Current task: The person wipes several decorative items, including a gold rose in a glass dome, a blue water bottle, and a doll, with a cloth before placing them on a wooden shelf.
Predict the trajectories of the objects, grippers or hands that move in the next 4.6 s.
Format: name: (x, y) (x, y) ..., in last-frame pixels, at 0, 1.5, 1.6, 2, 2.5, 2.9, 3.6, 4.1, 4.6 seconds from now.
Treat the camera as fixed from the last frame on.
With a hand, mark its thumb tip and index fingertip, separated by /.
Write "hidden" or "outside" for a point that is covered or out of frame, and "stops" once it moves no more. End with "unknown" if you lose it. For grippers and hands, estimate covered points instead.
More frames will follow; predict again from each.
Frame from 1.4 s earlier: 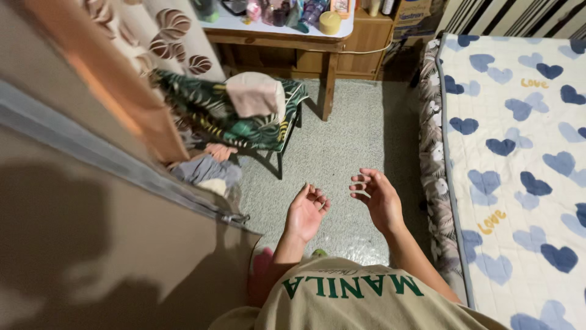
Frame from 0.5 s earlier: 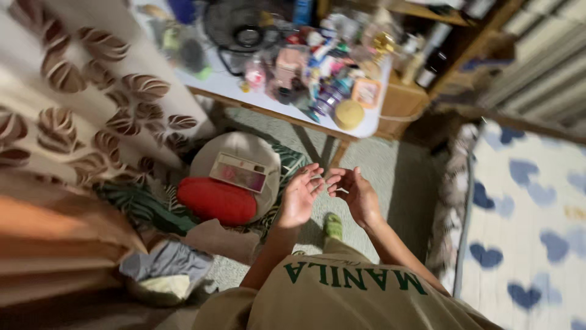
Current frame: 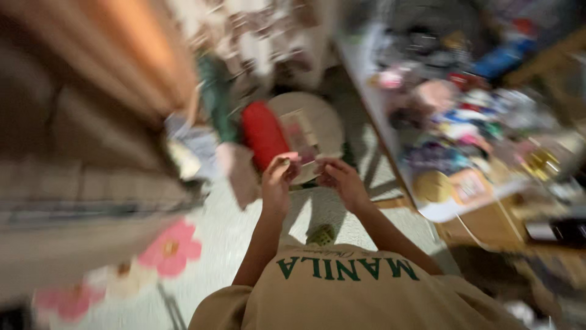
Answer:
pale pink cloth: (240, 172) (308, 148) (318, 154) (403, 211) (472, 222) (565, 218) (561, 167) (552, 174) (558, 186)
gold rose in a glass dome: (536, 164) (536, 164) (536, 164) (536, 164) (536, 164) (549, 155) (541, 154) (540, 161) (547, 156)
left hand: (286, 161)/(294, 157) (322, 111)/(320, 110) (337, 121)/(333, 119) (416, 166)/(420, 166) (550, 200)/(556, 194) (563, 168)/(583, 141) (565, 158)/(566, 150) (563, 164)/(569, 140) (574, 160)/(580, 124)
right hand: (328, 165)/(319, 161) (320, 133)/(332, 119) (331, 137)/(340, 128) (411, 183)/(408, 178) (493, 212)/(486, 205) outside (553, 150)/(569, 156) (565, 169)/(570, 169) outside

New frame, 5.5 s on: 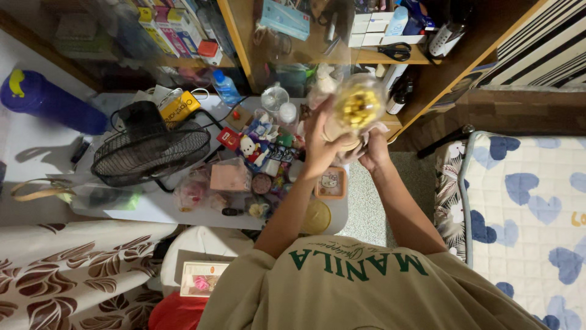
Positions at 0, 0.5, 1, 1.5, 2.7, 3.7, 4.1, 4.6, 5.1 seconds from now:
pale pink cloth: (361, 147) (369, 168) (391, 186) (407, 183) (404, 184) (377, 205) (439, 167) (384, 173) (412, 213)
gold rose in a glass dome: (355, 108) (348, 129) (361, 161) (367, 156) (365, 203) (383, 150) (378, 167) (353, 174) (343, 194)
left hand: (357, 136)/(335, 99) (323, 140)/(334, 139) (329, 171)/(346, 165) (335, 187)/(349, 182) (330, 215)/(347, 205) (338, 200)/(319, 177) (346, 226)/(323, 193) (330, 201)/(313, 173) (346, 213)/(331, 178)
right hand: (366, 122)/(355, 115) (369, 147)/(361, 141) (389, 174)/(384, 161) (406, 182)/(394, 173) (402, 174)/(394, 166) (351, 207)/(353, 193) (426, 158)/(443, 134) (338, 215)/(341, 184) (343, 207)/(333, 192)

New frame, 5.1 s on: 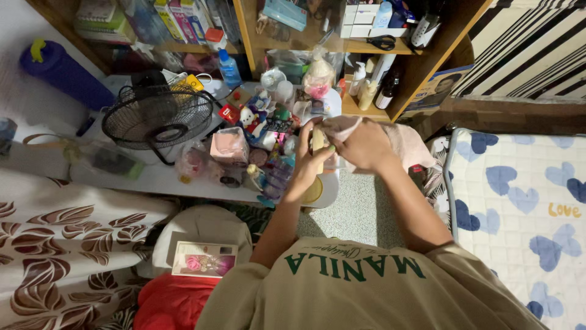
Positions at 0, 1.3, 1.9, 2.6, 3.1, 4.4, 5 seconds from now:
pale pink cloth: (389, 142) (377, 134) (374, 128) (366, 141) (368, 120) (347, 135) (334, 152)
gold rose in a glass dome: (331, 142) (378, 101) (369, 93) (359, 98) (341, 80) (255, 132) (288, 125)
left hand: (332, 149)/(320, 118) (327, 137)/(321, 120) (320, 134)/(329, 124) (301, 113)/(318, 106) (303, 118)/(324, 108) (242, 173)/(268, 149) (265, 161)/(289, 143)
right hand: (328, 137)/(320, 127) (372, 120)/(385, 106) (374, 111)/(383, 99) (357, 151)/(359, 119) (361, 125)/(354, 117) (355, 140)/(348, 132) (315, 155)/(310, 142)

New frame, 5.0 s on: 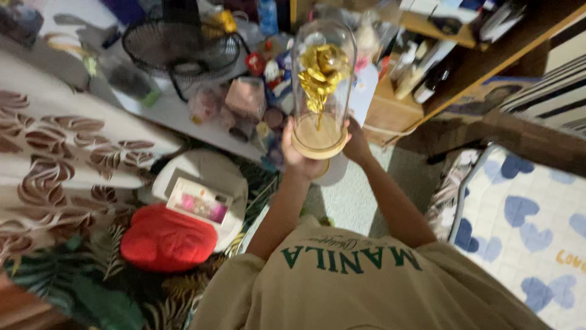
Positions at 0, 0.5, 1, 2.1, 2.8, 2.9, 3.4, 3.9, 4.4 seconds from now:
pale pink cloth: (356, 133) (343, 140) stops
gold rose in a glass dome: (322, 87) (350, 72) (409, 32) outside outside outside outside outside outside
left hand: (288, 119)/(318, 107) (315, 98)/(347, 92) (350, 70)/(367, 61) outside outside outside outside outside outside
right hand: (339, 130)/(337, 116) (378, 97)/(373, 91) (385, 104)/(418, 51) outside outside outside outside outside outside

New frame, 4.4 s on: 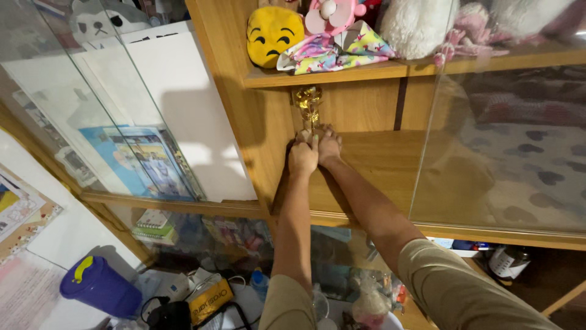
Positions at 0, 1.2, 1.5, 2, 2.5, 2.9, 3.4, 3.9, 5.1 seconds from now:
left hand: (316, 135)/(309, 139) outside outside outside outside outside outside outside outside
right hand: (310, 141)/(330, 124) outside outside outside outside outside outside outside outside

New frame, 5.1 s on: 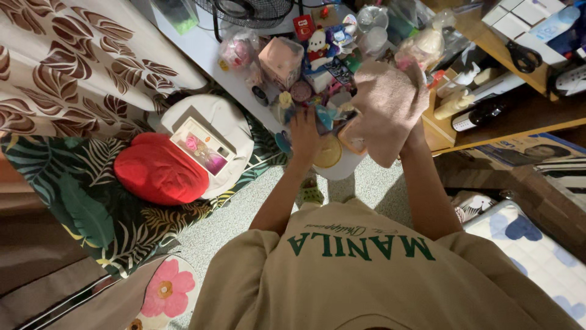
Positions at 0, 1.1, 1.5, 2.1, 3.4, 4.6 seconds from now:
pale pink cloth: (388, 108) (462, 125) (498, 120) (486, 122) (470, 135) (495, 113)
blue and purple bottle with doll lid: (311, 126) (407, 139) (450, 133) (426, 125) (415, 131) (426, 107)
left hand: (328, 135)/(311, 106) (418, 153)/(410, 119) (451, 158)/(450, 104) (417, 142)/(444, 95) (417, 88)/(429, 89) (439, 72)/(439, 66)
right hand: (396, 100)/(386, 96) (461, 126)/(458, 122) (489, 128)/(490, 111) (491, 120)/(494, 104) (489, 115)/(476, 94) (473, 102)/(484, 92)

